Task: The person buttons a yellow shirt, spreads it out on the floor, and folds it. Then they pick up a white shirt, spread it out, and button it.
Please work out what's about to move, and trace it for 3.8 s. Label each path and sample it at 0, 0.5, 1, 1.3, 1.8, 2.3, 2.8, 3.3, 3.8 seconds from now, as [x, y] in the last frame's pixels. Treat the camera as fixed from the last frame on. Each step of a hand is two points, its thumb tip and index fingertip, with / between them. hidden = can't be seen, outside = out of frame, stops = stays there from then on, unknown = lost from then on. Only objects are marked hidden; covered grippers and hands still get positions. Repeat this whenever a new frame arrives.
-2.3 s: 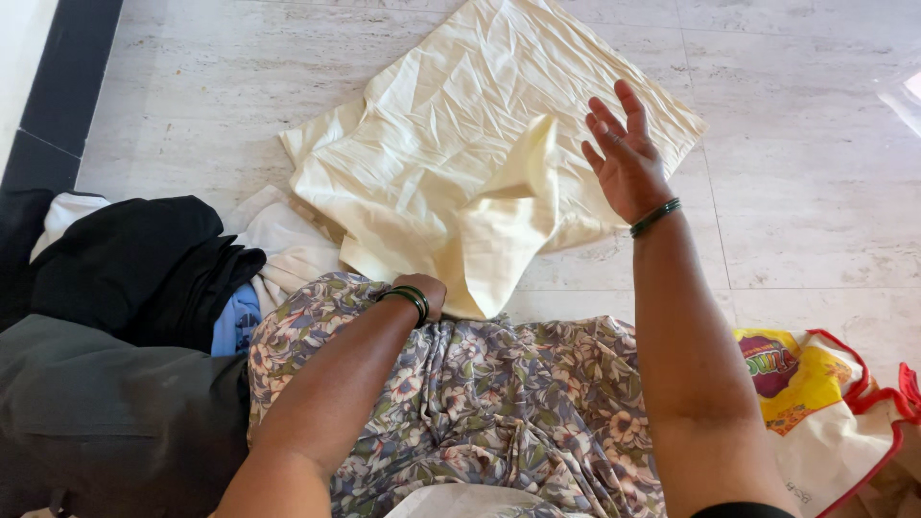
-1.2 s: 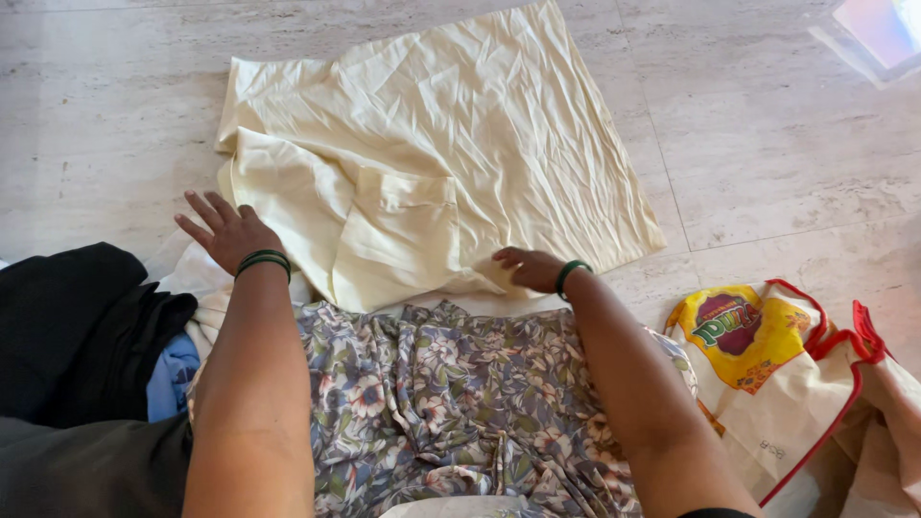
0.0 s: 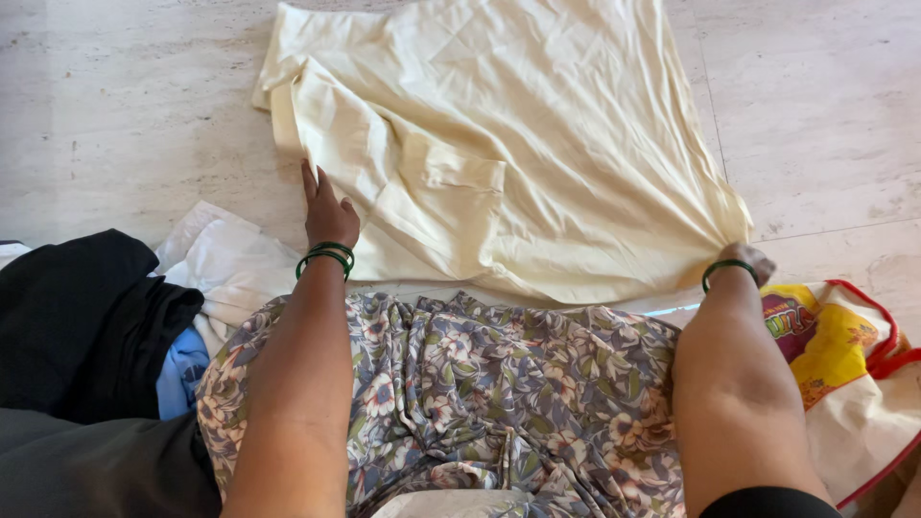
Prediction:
pale yellow shirt: [497, 151] [488, 165] [481, 171] [483, 164] [476, 136] [473, 134] [502, 161] [506, 172] [491, 172]
left hand: [346, 201]/[316, 168] [352, 238]/[328, 225] [381, 245]/[349, 231] [368, 211]/[362, 225] [291, 153]/[298, 144] [327, 192]/[307, 201] [386, 251]/[358, 249] [362, 174]/[359, 156] [390, 272]/[340, 258]
right hand: [722, 241]/[725, 253] [699, 280]/[701, 294] [707, 286]/[702, 291] [739, 271]/[731, 269] [741, 217]/[772, 209] [601, 232]/[612, 200] [652, 263]/[642, 227] [601, 223]/[607, 207] [513, 244]/[506, 221]

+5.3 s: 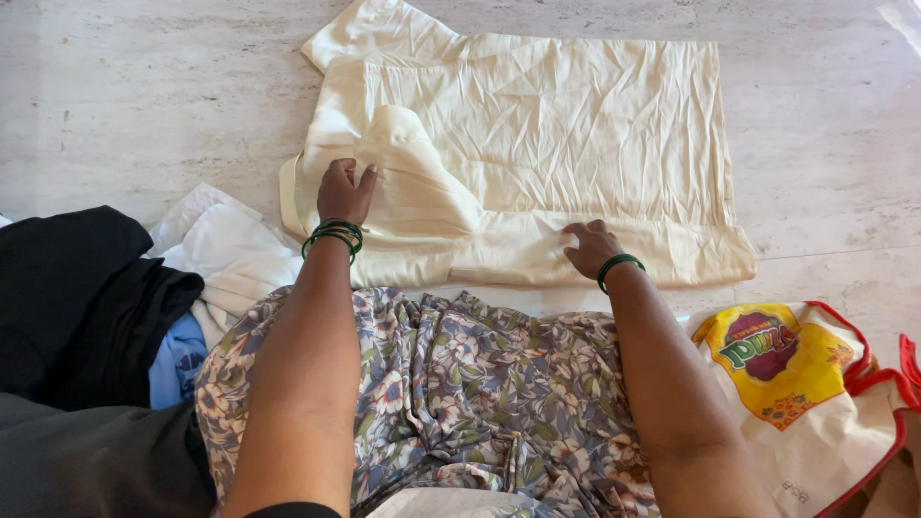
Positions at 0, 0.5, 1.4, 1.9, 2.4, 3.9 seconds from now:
left hand: [376, 168]/[350, 163] [384, 140]/[366, 102] [381, 247]/[376, 220] [347, 231]/[337, 219] [377, 229]/[386, 195] [396, 225]/[380, 211]
right hand: [568, 252]/[567, 231] [564, 252]/[565, 230] [506, 212]/[518, 221] [527, 233]/[554, 206] [507, 240]/[505, 219] [522, 247]/[510, 221]

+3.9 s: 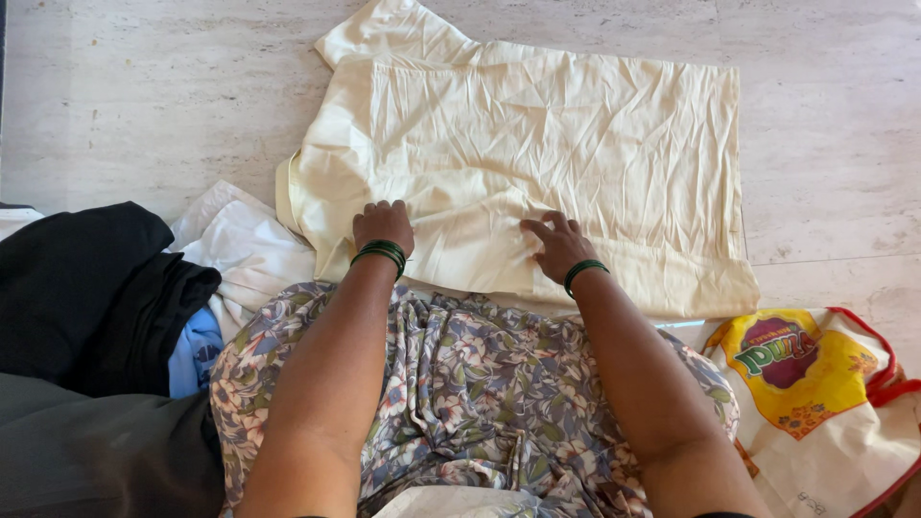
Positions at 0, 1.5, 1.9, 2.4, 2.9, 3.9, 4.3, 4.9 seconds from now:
pale yellow shirt: [521, 176] [510, 157] [526, 212] [541, 216] [522, 208] [532, 203] [525, 216] [546, 222]
left hand: [412, 229]/[398, 215] outside [349, 202]/[359, 190] [407, 156]/[374, 111] [397, 146]/[375, 121] [394, 158]/[389, 126] [397, 184]/[388, 131] [421, 240]/[416, 183]
right hand: [537, 252]/[525, 226] [703, 95]/[714, 93] [714, 237]/[720, 214] [575, 249]/[583, 220] [549, 236]/[556, 202] [784, 140]/[830, 139] [663, 213]/[688, 185] [569, 309]/[575, 284]

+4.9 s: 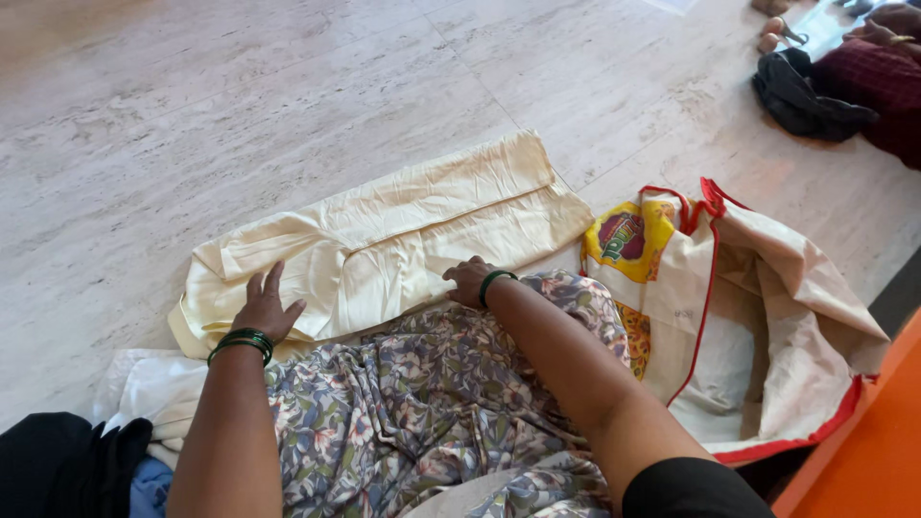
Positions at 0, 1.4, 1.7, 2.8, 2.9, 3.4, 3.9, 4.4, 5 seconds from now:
pale yellow shirt: [396, 242] [421, 232] [425, 234] [425, 237] [425, 234] [399, 239] [406, 237] stops
left hand: [303, 304]/[278, 261] [346, 309]/[331, 297] [311, 292]/[287, 285] [343, 320]/[346, 306] [324, 324]/[318, 295] [270, 263]/[227, 241] [281, 268]/[262, 267] [274, 288]/[276, 293] [292, 275]/[279, 275]
right hand: [446, 298]/[445, 278] [451, 306]/[462, 288] [442, 289]/[454, 287] [366, 315]/[350, 299] [365, 311]/[351, 304] [348, 237]/[351, 236] [366, 243]/[365, 223] [374, 243]/[369, 227] [349, 245]/[358, 229]

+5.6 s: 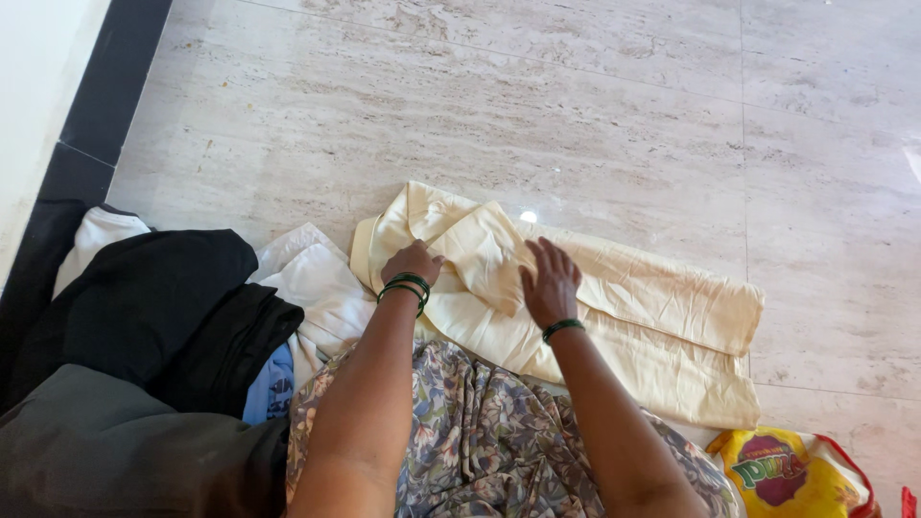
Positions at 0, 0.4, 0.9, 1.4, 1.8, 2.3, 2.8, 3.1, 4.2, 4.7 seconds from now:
pale yellow shirt: [564, 302] [568, 308] [571, 320] [574, 326] [580, 321] [584, 323] [580, 319] [592, 332] [565, 331] [571, 329]
left hand: [444, 256]/[421, 251] [414, 262]/[412, 262] [449, 290]/[458, 271] [430, 280]/[403, 251] [412, 280]/[374, 249] [470, 334]/[466, 305] [466, 335]/[466, 326] [483, 342]/[471, 327] [432, 290]/[421, 281] [421, 270]/[408, 262]
right hand: [521, 267]/[529, 241] [494, 325]/[492, 294] [512, 353]/[506, 315] [572, 388]/[577, 346] [552, 396]/[557, 351] [546, 378]/[542, 364] [577, 376]/[576, 361] [622, 352]/[622, 340] [551, 303]/[547, 289] [505, 348]/[505, 315]

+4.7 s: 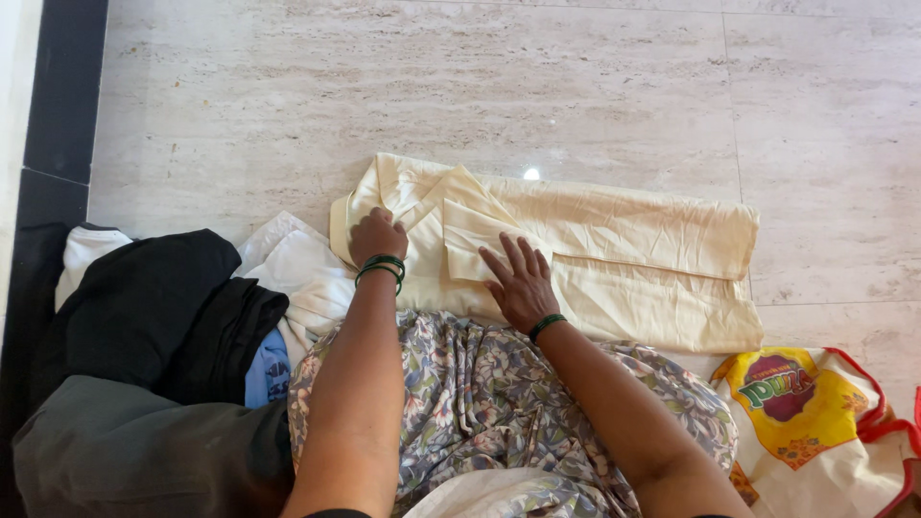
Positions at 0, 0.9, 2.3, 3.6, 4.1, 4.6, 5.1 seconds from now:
pale yellow shirt: [550, 259] [555, 257] [553, 239] [563, 238] [582, 237] [497, 216] [469, 240]
left hand: [399, 225]/[386, 219] [342, 214]/[326, 204] [489, 269]/[501, 232] [496, 270]/[505, 234] [497, 270]/[508, 232] [396, 195]/[425, 207] [410, 216]/[392, 200]
right hand: [486, 285]/[483, 254] [492, 294]/[488, 261] [735, 294]/[756, 300] [736, 278]/[776, 281] [794, 257]/[793, 251] [450, 259]/[458, 218] [561, 291]/[558, 278]

